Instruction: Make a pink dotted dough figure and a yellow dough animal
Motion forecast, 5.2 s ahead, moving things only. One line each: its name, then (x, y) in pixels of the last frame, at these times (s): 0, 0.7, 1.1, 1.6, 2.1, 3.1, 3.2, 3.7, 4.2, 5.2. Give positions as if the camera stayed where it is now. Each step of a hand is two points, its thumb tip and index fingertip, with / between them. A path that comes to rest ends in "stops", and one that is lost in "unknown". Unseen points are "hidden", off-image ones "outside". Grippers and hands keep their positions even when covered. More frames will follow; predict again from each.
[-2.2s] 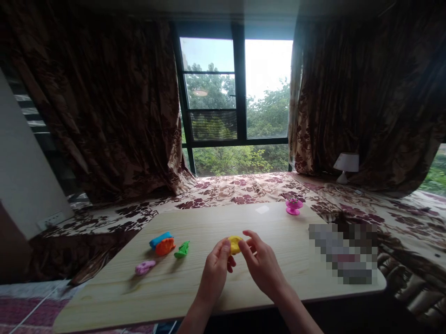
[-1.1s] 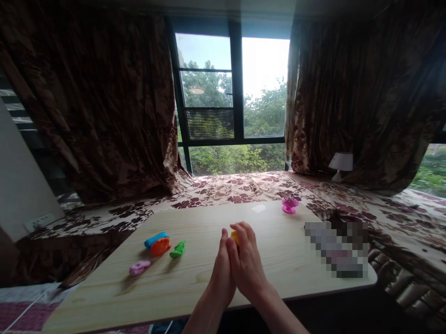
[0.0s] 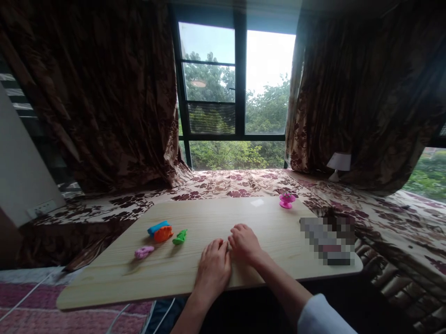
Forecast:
yellow dough ball: hidden hidden (249, 252) (254, 230) (258, 234) (267, 241) (267, 242) (264, 244) (266, 233) hidden
left hand: (229, 251)/(232, 244) (227, 253)/(230, 244) (226, 254)/(222, 240) stops
right hand: (233, 238)/(233, 237) (236, 227)/(238, 222) (252, 251)/(244, 240) (248, 228)/(249, 225) (247, 228)/(248, 223) (265, 237)/(263, 229) (252, 249)/(248, 238) (259, 241)/(254, 232) (260, 229)/(260, 222) (251, 252)/(244, 240)

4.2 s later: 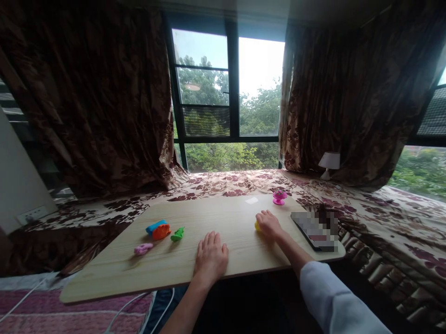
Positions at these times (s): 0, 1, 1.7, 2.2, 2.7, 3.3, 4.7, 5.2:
yellow dough ball: (258, 226) hidden hidden hidden (250, 235) (237, 235) (240, 232) (243, 230)
left hand: (224, 244)/(218, 234) (224, 245)/(219, 234) (225, 245)/(219, 234) (225, 244)/(219, 234) (228, 240)/(228, 229) (234, 233)/(241, 232) (232, 229)/(242, 252) (233, 227)/(243, 240)
right hand: (253, 222)/(253, 217) (244, 243)/(238, 233) (251, 239)/(248, 227) (249, 224)/(249, 217) (254, 235)/(251, 228) (241, 235)/(235, 229) (241, 232)/(237, 229) (239, 224)/(236, 222)

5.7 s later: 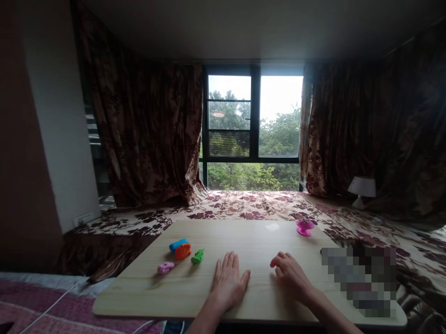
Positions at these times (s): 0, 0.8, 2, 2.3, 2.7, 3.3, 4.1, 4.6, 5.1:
right hand: (277, 265)/(272, 269) (254, 249)/(259, 243) (273, 279)/(269, 267) (264, 249)/(268, 241) (277, 280)/(272, 265) (288, 276)/(284, 262) (280, 278)/(279, 261) (282, 254)/(282, 246) (261, 255)/(263, 246)

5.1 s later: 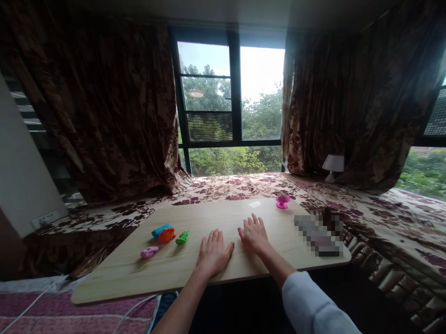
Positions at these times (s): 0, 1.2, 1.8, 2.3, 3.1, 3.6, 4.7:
right hand: (241, 229)/(244, 222) (266, 247)/(262, 234) (265, 233)/(264, 225) (240, 229)/(242, 220) (240, 229)/(242, 220) (262, 251)/(258, 238) (236, 232)/(239, 222)

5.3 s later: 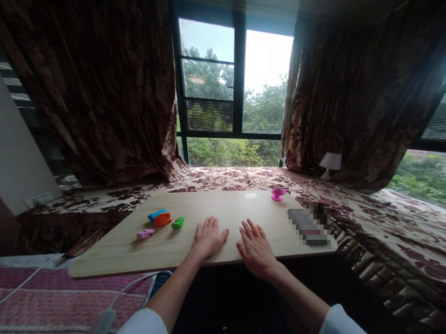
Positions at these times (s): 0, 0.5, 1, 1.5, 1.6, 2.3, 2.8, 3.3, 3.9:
right hand: (239, 242)/(240, 227) (254, 218)/(255, 211) (236, 221)/(238, 213) (255, 240)/(252, 227) (241, 240)/(240, 228) (253, 236)/(251, 223) (252, 215)/(254, 208) (238, 227)/(239, 217) (254, 236)/(251, 223)

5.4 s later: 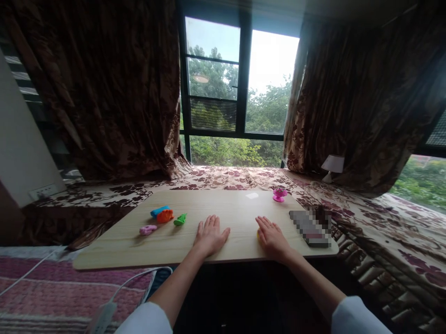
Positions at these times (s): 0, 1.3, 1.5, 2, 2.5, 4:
yellow dough ball: (259, 236) (240, 231) (238, 233) (237, 232) (234, 238) hidden
left hand: (224, 230)/(221, 220) (236, 225)/(246, 233) (236, 224)/(245, 233) (234, 228)/(241, 227) (232, 230)/(242, 237) (219, 232)/(220, 226)
right hand: (258, 230)/(255, 219) (240, 239)/(240, 221) (239, 242)/(239, 221) (242, 243)/(239, 225) (236, 251)/(237, 225) (231, 224)/(229, 218)

